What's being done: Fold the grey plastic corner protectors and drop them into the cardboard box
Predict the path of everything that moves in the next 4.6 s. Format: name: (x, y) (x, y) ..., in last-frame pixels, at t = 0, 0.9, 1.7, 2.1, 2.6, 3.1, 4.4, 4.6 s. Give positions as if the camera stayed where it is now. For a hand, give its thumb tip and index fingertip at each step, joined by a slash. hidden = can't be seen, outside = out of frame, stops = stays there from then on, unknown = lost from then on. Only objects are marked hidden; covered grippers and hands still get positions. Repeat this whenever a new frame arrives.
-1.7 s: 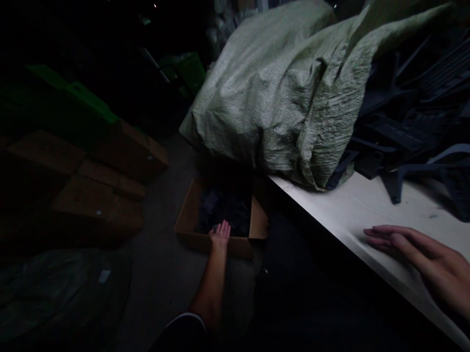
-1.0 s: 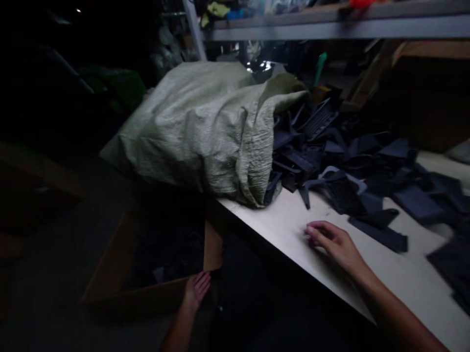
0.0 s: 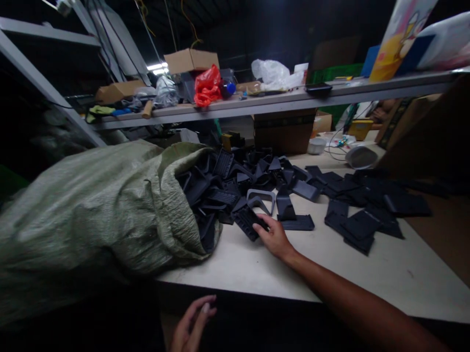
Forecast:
grey ribbed U-shaped plastic bracket: (248, 221) (235, 323) (245, 326) (239, 321) (245, 305) (237, 301) (225, 284) (235, 283)
grey plastic cover plate with keyhole: (297, 223) (289, 235) (292, 254) (290, 237) (272, 259) (247, 291) (247, 298) (255, 311)
left hand: (207, 304)/(212, 298) (220, 283)/(250, 279) (216, 288)/(258, 294) (203, 289)/(244, 283) (208, 285)/(239, 272) (214, 279)/(243, 268) (225, 289)/(246, 269) (235, 291)/(253, 268)
right hand: (254, 225)/(251, 217) (307, 243)/(303, 244) (299, 265)/(283, 243) (293, 252)/(288, 240) unknown

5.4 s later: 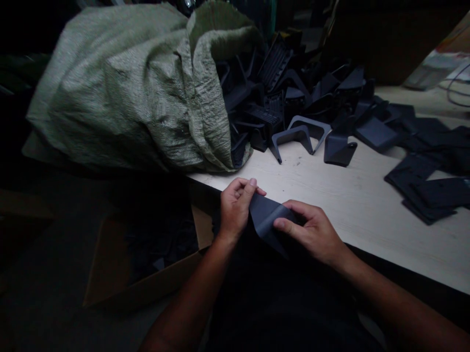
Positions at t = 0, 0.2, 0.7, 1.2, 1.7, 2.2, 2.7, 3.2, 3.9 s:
grey ribbed U-shaped plastic bracket: (264, 212) (268, 221) (270, 218) (289, 229) (264, 193) (256, 201) (266, 209) (253, 211) (278, 241)
grey plastic cover plate with keyhole: (276, 233) (276, 238) (277, 235) (292, 221) (268, 187) (256, 223) (273, 226) (261, 227) (278, 229)
left hand: (256, 180)/(258, 190) (275, 200)/(265, 220) (261, 196)/(252, 216) (270, 203)/(271, 213) (250, 187)/(252, 191) (253, 180)/(268, 188) (260, 189)/(265, 191) (249, 189)/(253, 191) (261, 213)/(253, 226)
right hand: (271, 220)/(273, 219) (268, 226)/(271, 225) (281, 214)/(282, 222) (282, 191)/(295, 209) (284, 190)/(278, 205) (268, 229)/(271, 236) (275, 225)/(264, 210) (274, 227)/(266, 227) (298, 203)/(292, 206)

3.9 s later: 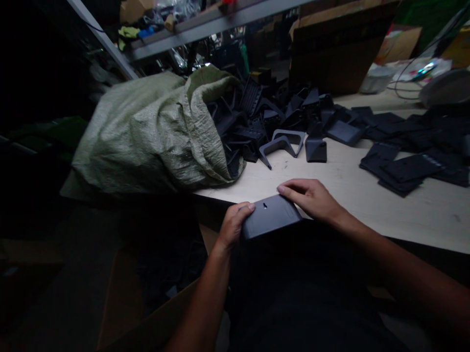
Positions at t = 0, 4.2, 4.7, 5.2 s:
green woven sack: (154, 135) (153, 135) (158, 128) (162, 121)
left hand: (255, 204)/(252, 218) (152, 173)/(156, 176) unknown

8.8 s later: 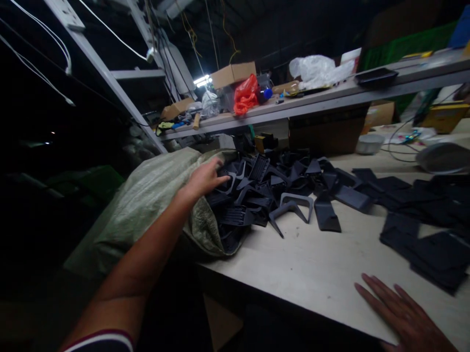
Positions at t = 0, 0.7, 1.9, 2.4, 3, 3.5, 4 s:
green woven sack: (151, 207) (204, 195) stops
grey ribbed U-shaped plastic bracket: (236, 216) (234, 227) hidden (279, 278) (284, 281) (277, 274) (287, 258)
grey plastic cover plate with keyhole: (439, 250) (439, 250) (439, 250) (387, 216) (357, 287) (332, 258) (313, 257)
left hand: (229, 180)/(224, 168) (244, 245)/(260, 232) unknown
right hand: (386, 328)/(359, 288) (390, 327)/(358, 285) (382, 253)/(386, 240) (396, 243)/(395, 233) (366, 268)/(368, 273) (323, 256)/(333, 241) (316, 275)/(313, 251)

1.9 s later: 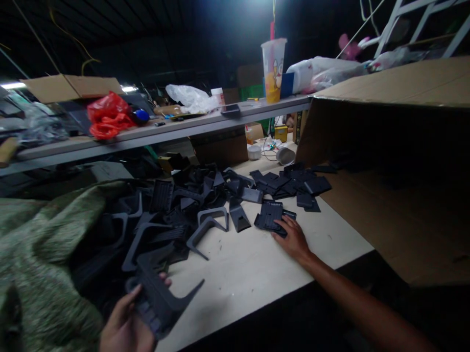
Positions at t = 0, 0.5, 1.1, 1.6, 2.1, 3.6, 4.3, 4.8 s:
grey ribbed U-shaped plastic bracket: hidden (201, 322) (208, 319) (206, 313) (211, 287) (208, 285) (208, 284) (198, 274)
grey plastic cover plate with keyhole: (272, 212) (262, 207) (237, 285) (235, 263) (193, 283) (188, 293) (193, 294) (181, 308)
right hand: (275, 232)/(275, 221) (273, 223)/(273, 215) (261, 255)/(265, 256) (242, 260)/(247, 241) (231, 290)/(226, 265) (222, 304)/(215, 276) (220, 305)/(216, 277) (216, 291)/(217, 266)

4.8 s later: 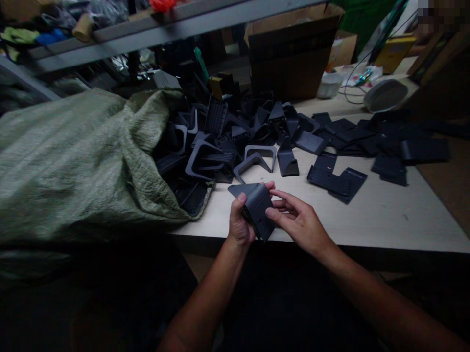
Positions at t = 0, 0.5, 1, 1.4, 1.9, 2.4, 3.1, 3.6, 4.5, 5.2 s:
grey ribbed U-shaped plastic bracket: (244, 195) (250, 195) (257, 214) (261, 215) (271, 217) (272, 223) (266, 205) (263, 209) stops
grey plastic cover plate with keyhole: (261, 210) (267, 220) (267, 230) (273, 229) (274, 231) (275, 218) (270, 200) (268, 224) (267, 226) (264, 204)
left hand: (242, 192)/(263, 186) (244, 192)/(268, 186) (249, 178)/(251, 185) (260, 183)/(262, 191) (271, 203)/(258, 214) (255, 198)/(254, 208) (256, 202)/(254, 213) (262, 196)/(268, 198) (250, 196)/(255, 198) (248, 200)/(251, 209)
right hand: (264, 212)/(265, 194) (263, 205)/(256, 202) (262, 224)/(263, 223) (265, 228)/(268, 226) (268, 215)/(273, 218) (271, 199)/(281, 214) (275, 202)/(269, 211) (268, 226)/(264, 226) (279, 222)/(269, 221) (299, 196)/(296, 199)

